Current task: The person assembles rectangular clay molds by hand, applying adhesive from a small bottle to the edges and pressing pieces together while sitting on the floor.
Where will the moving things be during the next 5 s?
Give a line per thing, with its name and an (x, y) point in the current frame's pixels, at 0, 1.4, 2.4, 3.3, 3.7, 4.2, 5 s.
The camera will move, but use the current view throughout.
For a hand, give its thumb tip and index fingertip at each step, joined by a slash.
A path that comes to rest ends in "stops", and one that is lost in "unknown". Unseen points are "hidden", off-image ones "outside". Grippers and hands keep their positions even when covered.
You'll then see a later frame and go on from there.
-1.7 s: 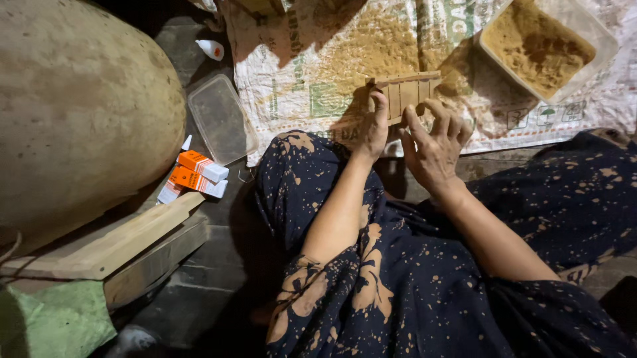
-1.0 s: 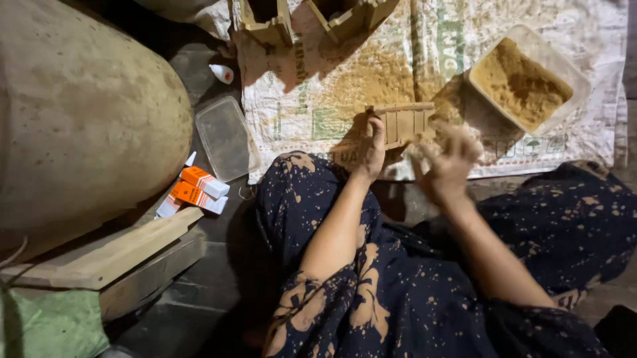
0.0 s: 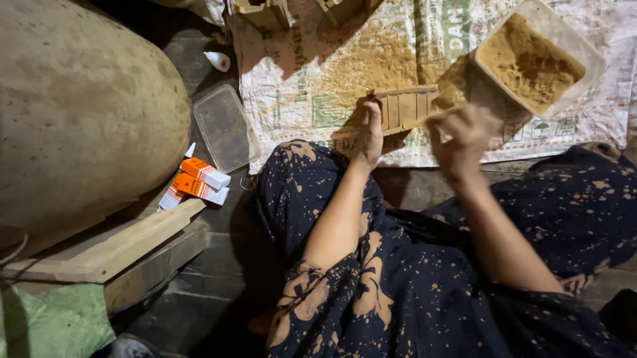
left hand: (376, 101)/(387, 105) (353, 108)/(351, 106) (385, 96)/(392, 105) (360, 107)/(353, 104) (359, 103)/(354, 103) (369, 101)/(388, 112) (372, 95)/(390, 103)
right hand: (436, 113)/(437, 120) (532, 77)/(521, 86) (399, 134)/(381, 128) (519, 62)/(522, 69) (537, 74)/(527, 80) (392, 121)/(384, 127) (407, 134)/(389, 123)

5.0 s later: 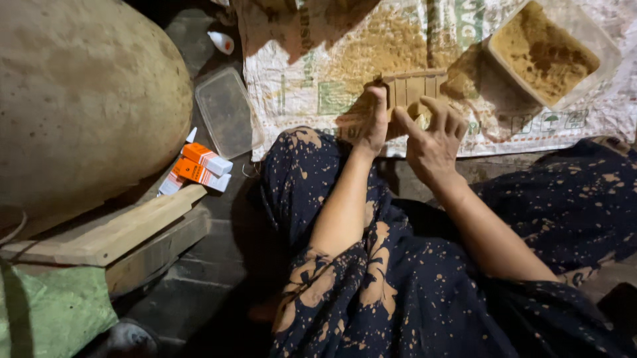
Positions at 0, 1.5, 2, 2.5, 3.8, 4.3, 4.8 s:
left hand: (380, 85)/(397, 94) (367, 104)/(363, 96) (361, 99)/(382, 93) (386, 85)/(387, 77) (372, 91)/(385, 83) (377, 89)/(393, 85) (383, 87)/(407, 90)
right hand: (414, 127)/(397, 114) (460, 130)/(441, 116) (465, 121)/(449, 110) (437, 129)/(411, 120) (463, 98)/(457, 100) (391, 115)/(401, 105) (395, 106)/(400, 99)

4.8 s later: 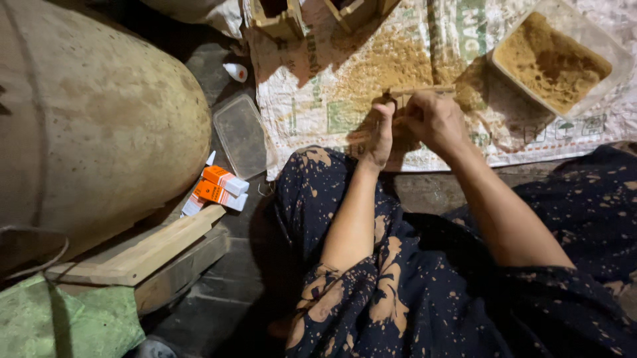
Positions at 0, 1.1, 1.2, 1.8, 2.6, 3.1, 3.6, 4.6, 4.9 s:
left hand: (388, 105)/(412, 106) (381, 113)/(378, 111) (385, 108)/(392, 104) (394, 105)/(407, 89) (390, 115)/(383, 108) (377, 109)/(375, 106) (391, 108)/(404, 111) (393, 112)/(392, 104) (373, 109)/(376, 92)
right hand: (402, 122)/(406, 116) (544, 83)/(539, 97) (505, 96)/(505, 102) (418, 137)/(410, 140) (452, 118)/(439, 122) (541, 71)/(549, 82) (439, 125)/(436, 122) (433, 104)/(438, 104) outside

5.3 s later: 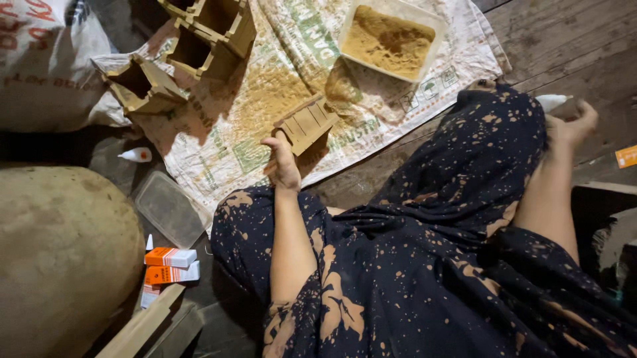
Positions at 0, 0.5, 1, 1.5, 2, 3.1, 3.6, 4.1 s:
small white glue bottle: (552, 101) (446, 125) (337, 150) (323, 159) (322, 161) (322, 159) (331, 150) (336, 146)
left hand: (273, 141)/(263, 127) (270, 138)/(269, 120) (272, 138)/(286, 130) (271, 132)/(295, 138) (288, 124)/(303, 128) stops
right hand: (557, 107)/(579, 104) (551, 85)/(564, 81) (337, 160)/(333, 148) (320, 163)/(316, 157) (317, 164)/(314, 160) (320, 161)/(315, 158) (332, 153)/(328, 151) (337, 151)/(332, 146)

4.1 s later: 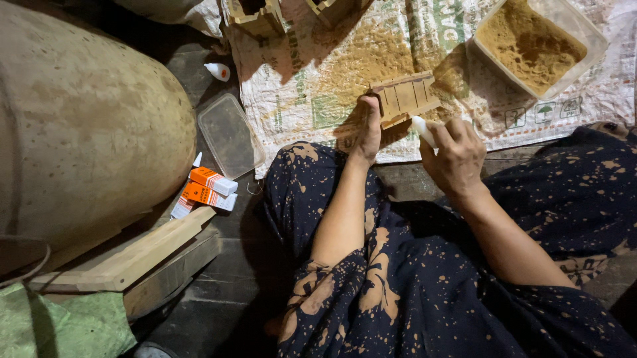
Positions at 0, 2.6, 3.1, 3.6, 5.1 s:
grooved tan rectangular mold: (405, 99) (376, 84) (405, 78) (436, 89) (405, 99)
left hand: (380, 93)/(390, 100) (368, 89)/(364, 93) (392, 121)/(382, 120) (403, 127)/(407, 124) (388, 109)/(387, 105)

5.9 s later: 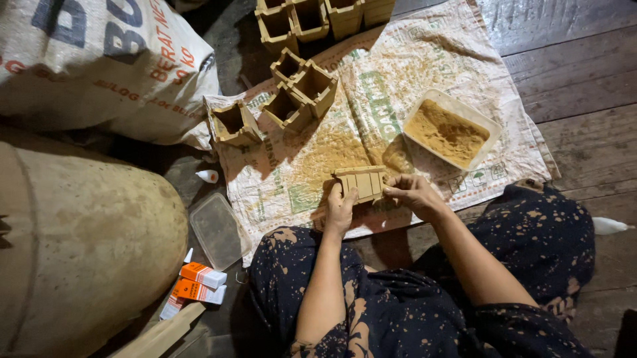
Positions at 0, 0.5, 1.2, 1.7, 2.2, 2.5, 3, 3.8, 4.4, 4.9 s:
left hand: (353, 190)/(350, 192) (358, 190)/(353, 189) (355, 190)/(352, 187) (344, 183)/(349, 196) (342, 182)/(348, 178) (340, 181)/(348, 179) (337, 180)/(344, 175) stops
right hand: (380, 193)/(386, 187) (377, 191)/(388, 186) (391, 183)/(392, 171) (449, 147)/(458, 150) (386, 182)/(388, 187) (374, 202)/(373, 189) (371, 204)/(372, 191) (441, 149)/(443, 146) (379, 197)/(372, 188) (391, 178)/(388, 181)

